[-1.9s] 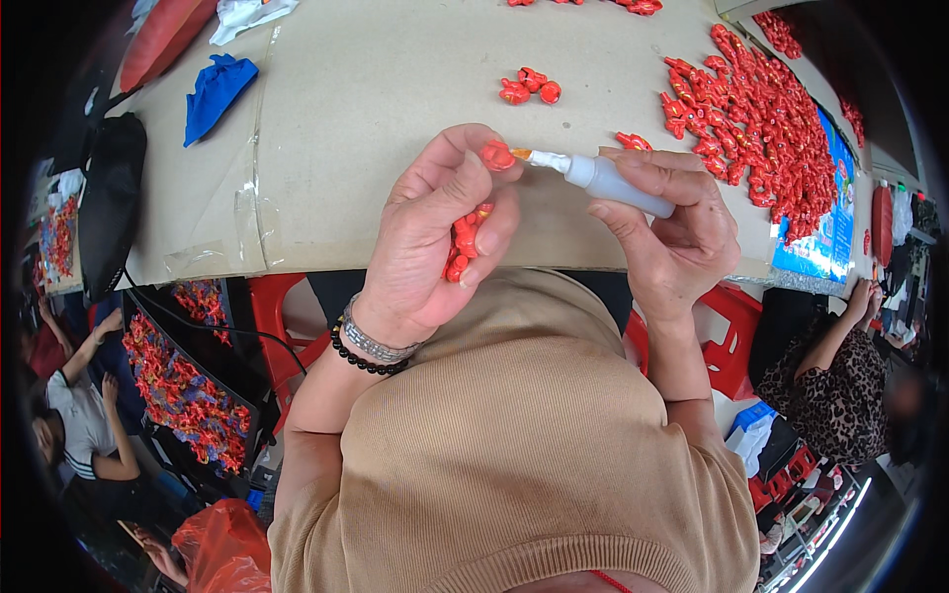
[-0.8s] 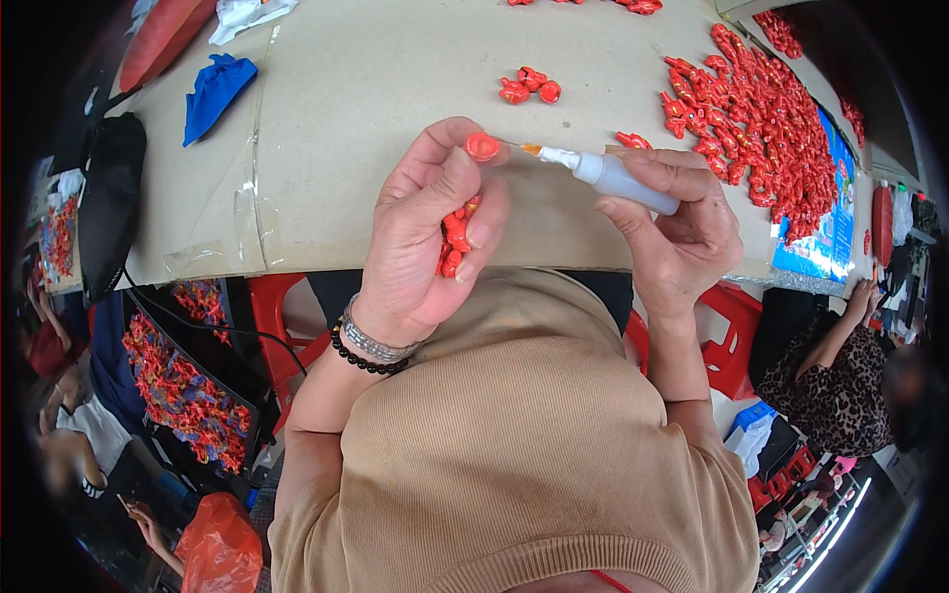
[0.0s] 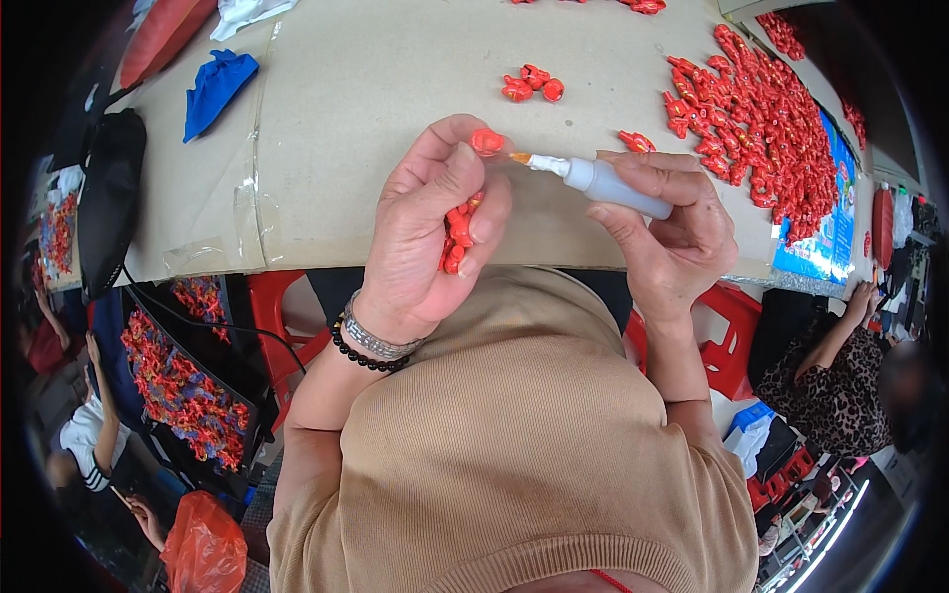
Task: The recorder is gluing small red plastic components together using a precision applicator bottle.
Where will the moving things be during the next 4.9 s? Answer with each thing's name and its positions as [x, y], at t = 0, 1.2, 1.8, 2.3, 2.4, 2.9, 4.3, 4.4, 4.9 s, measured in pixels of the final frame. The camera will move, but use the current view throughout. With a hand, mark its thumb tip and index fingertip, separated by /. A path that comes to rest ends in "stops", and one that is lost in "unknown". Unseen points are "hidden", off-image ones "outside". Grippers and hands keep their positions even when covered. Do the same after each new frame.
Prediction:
white glue bottle with orange tip: [608, 182] [648, 111] [651, 151] [699, 147] [697, 124] [670, 169] [646, 153] [645, 156] [628, 167]
small red plastic toy body: [486, 142] [489, 141] [526, 150] [548, 141] [539, 130] [509, 141] [531, 154] stops
small red plastic toy head: [553, 90] [586, 103] [578, 144] [629, 138] [626, 120] [595, 154] [566, 144] [564, 145] [549, 150]
handful of red plastic parts: [460, 233] [456, 230] [486, 231] [523, 219] [520, 210] [477, 226] [490, 230] [493, 233] [462, 200]
left hand: [464, 144]/[488, 130] [459, 139]/[489, 135] [493, 143]/[521, 144] [531, 136]/[540, 137] [525, 126]/[536, 131] [480, 140]/[501, 139] [518, 157]/[518, 154] [521, 159]/[520, 156] [526, 165]/[519, 164]
right hand: [595, 202]/[626, 175] [578, 112]/[583, 91] [573, 157]/[581, 130] [648, 142]/[654, 119] [644, 124]/[647, 106] [609, 164]/[623, 149] [578, 145]/[579, 147] [577, 146]/[580, 148] [562, 159]/[571, 162]

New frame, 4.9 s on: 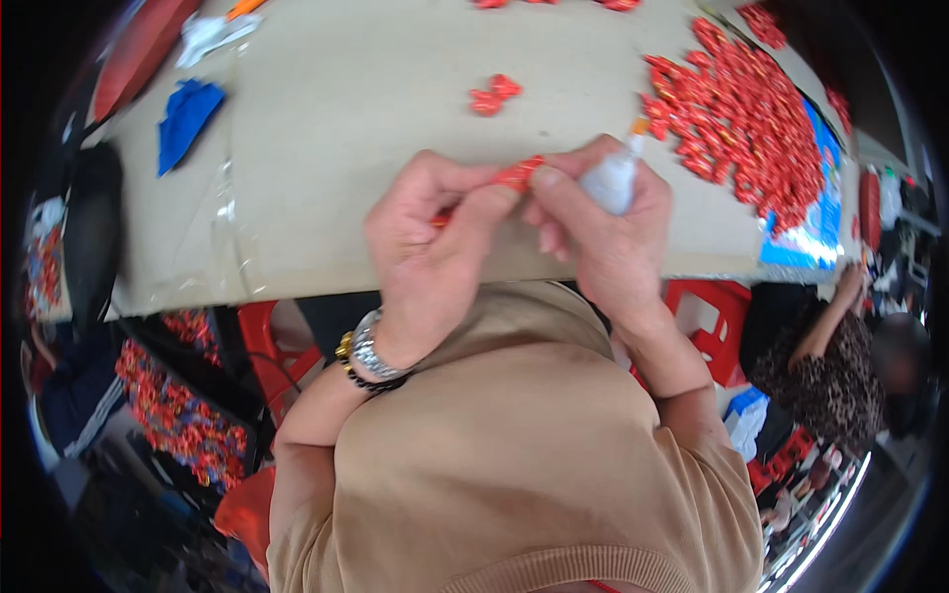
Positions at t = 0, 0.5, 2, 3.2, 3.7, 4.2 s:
white glue bottle with orange tip: [612, 179] [624, 173] [644, 199] [573, 232] [662, 183] [688, 151]
small red plastic toy body: [512, 176] [521, 171] [584, 186] [500, 190] [573, 155] [636, 129]
small red plastic toy head: [529, 168] [543, 161] hidden [526, 198] [595, 167] [647, 146]
handful of red plastic parts: [442, 219] [459, 217] hidden [491, 245] [445, 234] [449, 222]
left hand: [506, 182]/[499, 180] [524, 181]/[513, 167] [548, 201]/[539, 199] [499, 177]/[499, 176] [419, 130]/[482, 150] [448, 168]/[482, 158]
right hand: [544, 172]/[553, 175] [550, 166]/[558, 163] [585, 190]/[594, 185] [532, 202]/[553, 197] [626, 159]/[646, 159] [670, 145]/[686, 133]

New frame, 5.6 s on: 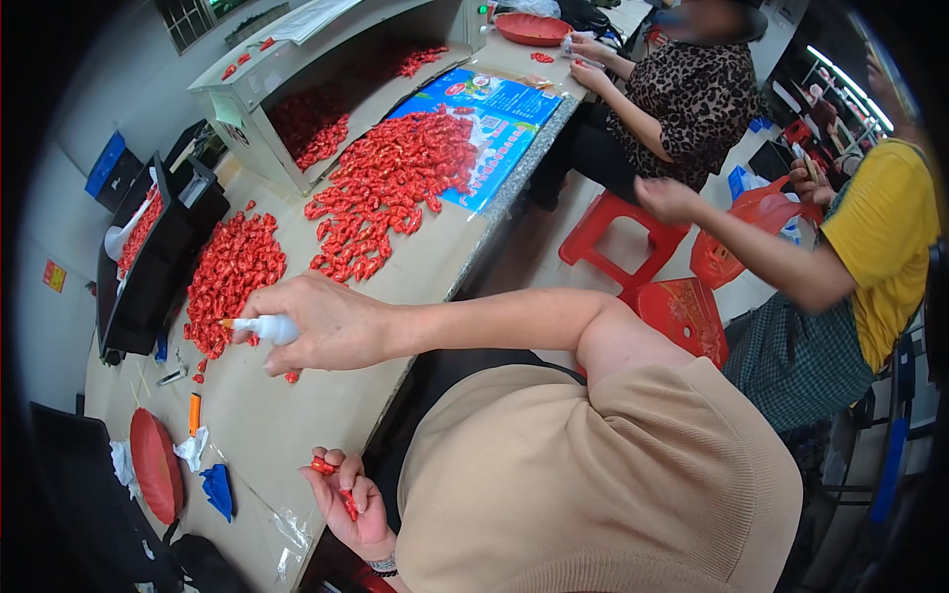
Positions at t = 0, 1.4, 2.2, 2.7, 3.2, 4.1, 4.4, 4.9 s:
white glue bottle with orange tip: [271, 328] [337, 328] [341, 349] [340, 350] [344, 345] stops
small red plastic toy body: [322, 466] [313, 391] stops
handful of red plastic parts: [347, 501] [338, 426] stops
left hand: [303, 468]/[317, 450] [295, 403]/[313, 384] [300, 401]/[313, 381] [300, 401]/[314, 379] [299, 400]/[313, 379] [306, 394]/[312, 380] [310, 392]/[313, 381] [310, 392]/[306, 383]
right hand: [270, 368]/[248, 339] [347, 344]/[326, 324] [354, 351]/[333, 339] [353, 353]/[333, 341] [357, 347]/[336, 336] [364, 341]/[345, 330] stops

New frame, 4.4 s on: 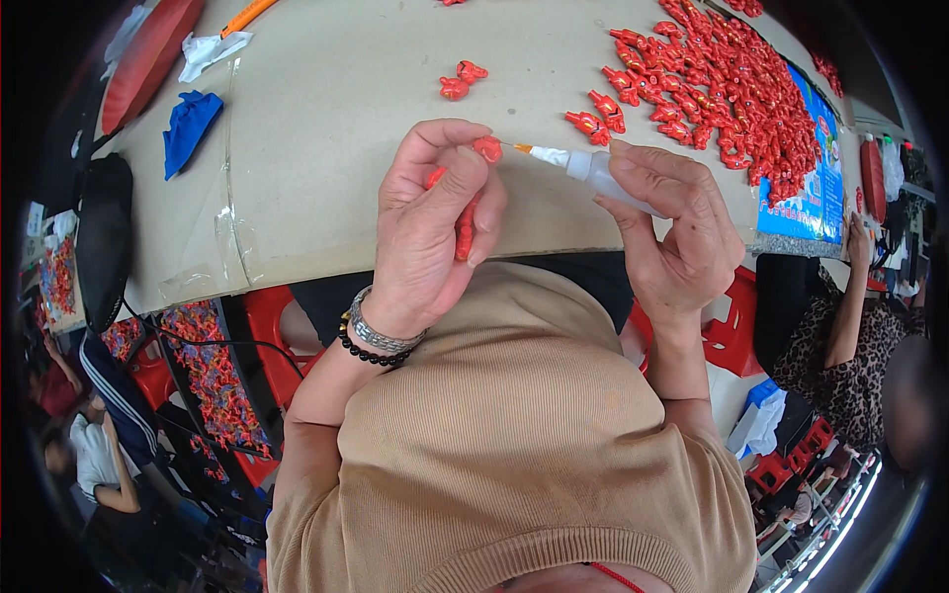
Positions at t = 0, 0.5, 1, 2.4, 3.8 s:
white glue bottle with orange tip: [602, 172] [602, 176] [594, 181] [587, 185] [570, 188]
small red plastic toy body: [486, 150] [479, 146] [471, 143] [453, 178] [463, 179]
left hand: [472, 149]/[487, 136] [475, 152]/[473, 127] [467, 146]/[462, 122] [422, 121]/[456, 190] [441, 124]/[455, 196]
right hand: [606, 188]/[625, 169] [605, 192]/[623, 170] [597, 195]/[618, 172] [582, 204]/[604, 171] [568, 207]/[591, 176]

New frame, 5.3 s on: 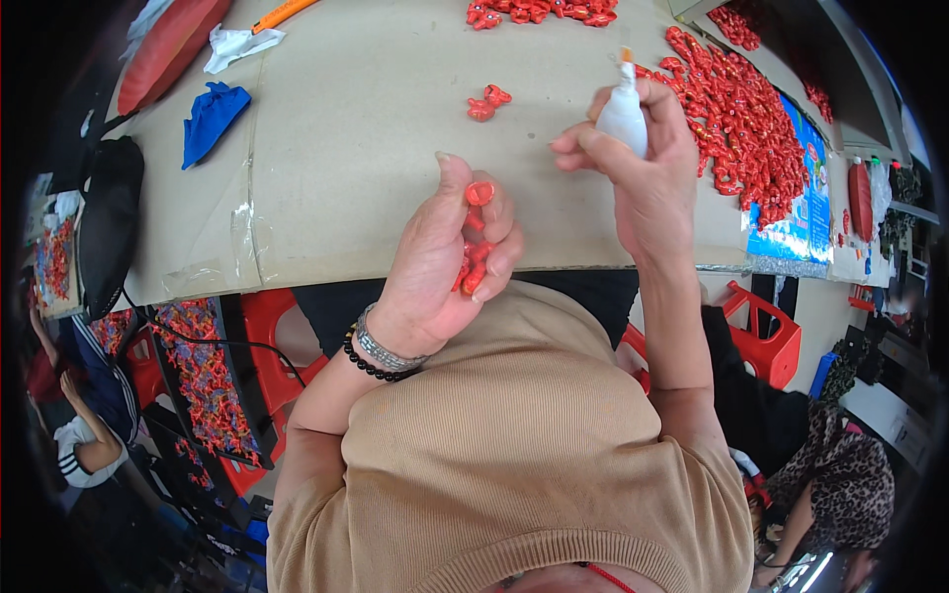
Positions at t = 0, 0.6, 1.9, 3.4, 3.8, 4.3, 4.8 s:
white glue bottle with orange tip: [621, 120] [526, 87] [578, 197] [584, 178] [591, 178] [599, 170] [620, 168]
small red plastic toy body: [479, 193] [439, 184] [477, 187] hidden hidden hidden [517, 162]
small red plastic toy head: [497, 96] [493, 92] [495, 185] [499, 173] [505, 180] [511, 171] [543, 161]
handful of red plastic parts: [473, 261] [429, 264] [440, 252] [452, 187] [456, 191] [459, 185] [480, 207]
left hand: [434, 151]/[479, 218] [388, 169]/[447, 184] [450, 179]/[467, 191] [486, 162]/[491, 180] [493, 172]/[491, 185] [499, 164]/[500, 175] [505, 162]/[510, 167]
right hand: [590, 126]/[606, 92] [506, 102]/[505, 77] [508, 188]/[514, 161] [524, 167]/[531, 152] [533, 169]/[538, 159] [540, 161]/[544, 152] [561, 155]/[567, 145]

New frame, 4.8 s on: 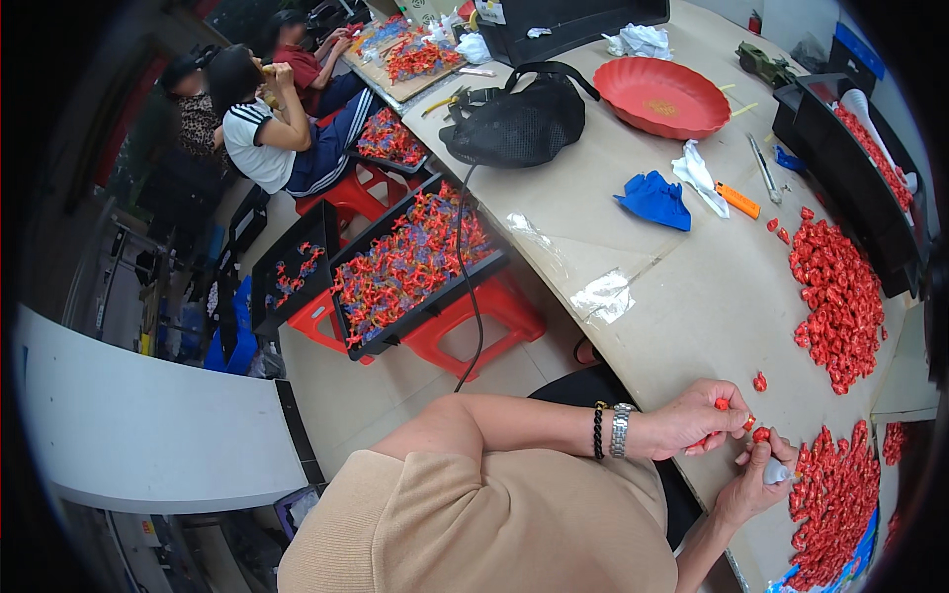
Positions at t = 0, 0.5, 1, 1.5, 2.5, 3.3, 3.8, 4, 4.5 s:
white glue bottle with orange tip: [776, 471] [767, 457] [758, 459] [759, 457] [756, 460] [761, 459] [767, 465] stops
small red plastic toy body: [747, 423] [740, 402] [740, 414] [739, 416] [740, 415] [740, 414] [744, 412] [744, 415] [742, 419]
small red plastic toy head: [761, 434] [754, 415] [746, 420] [744, 422] [745, 419] [748, 420] [753, 425] stops
handful of red plastic parts: [710, 424] [701, 414] [700, 424] [700, 423] [700, 423] [701, 422] [702, 421] [702, 422] [711, 403]
left hand: [745, 417]/[741, 421] [737, 394]/[734, 405] [738, 401]/[730, 412] [738, 401]/[728, 413] [738, 402]/[730, 413] [740, 400]/[731, 411] [741, 404]/[742, 406] [737, 415]/[740, 406] [734, 422]/[740, 411]
right hand: [761, 439]/[768, 436] [750, 423]/[761, 414] [741, 425]/[754, 418] [740, 426]/[749, 426] [741, 424]/[753, 418] [744, 425]/[754, 416] [753, 429]/[760, 427] stops

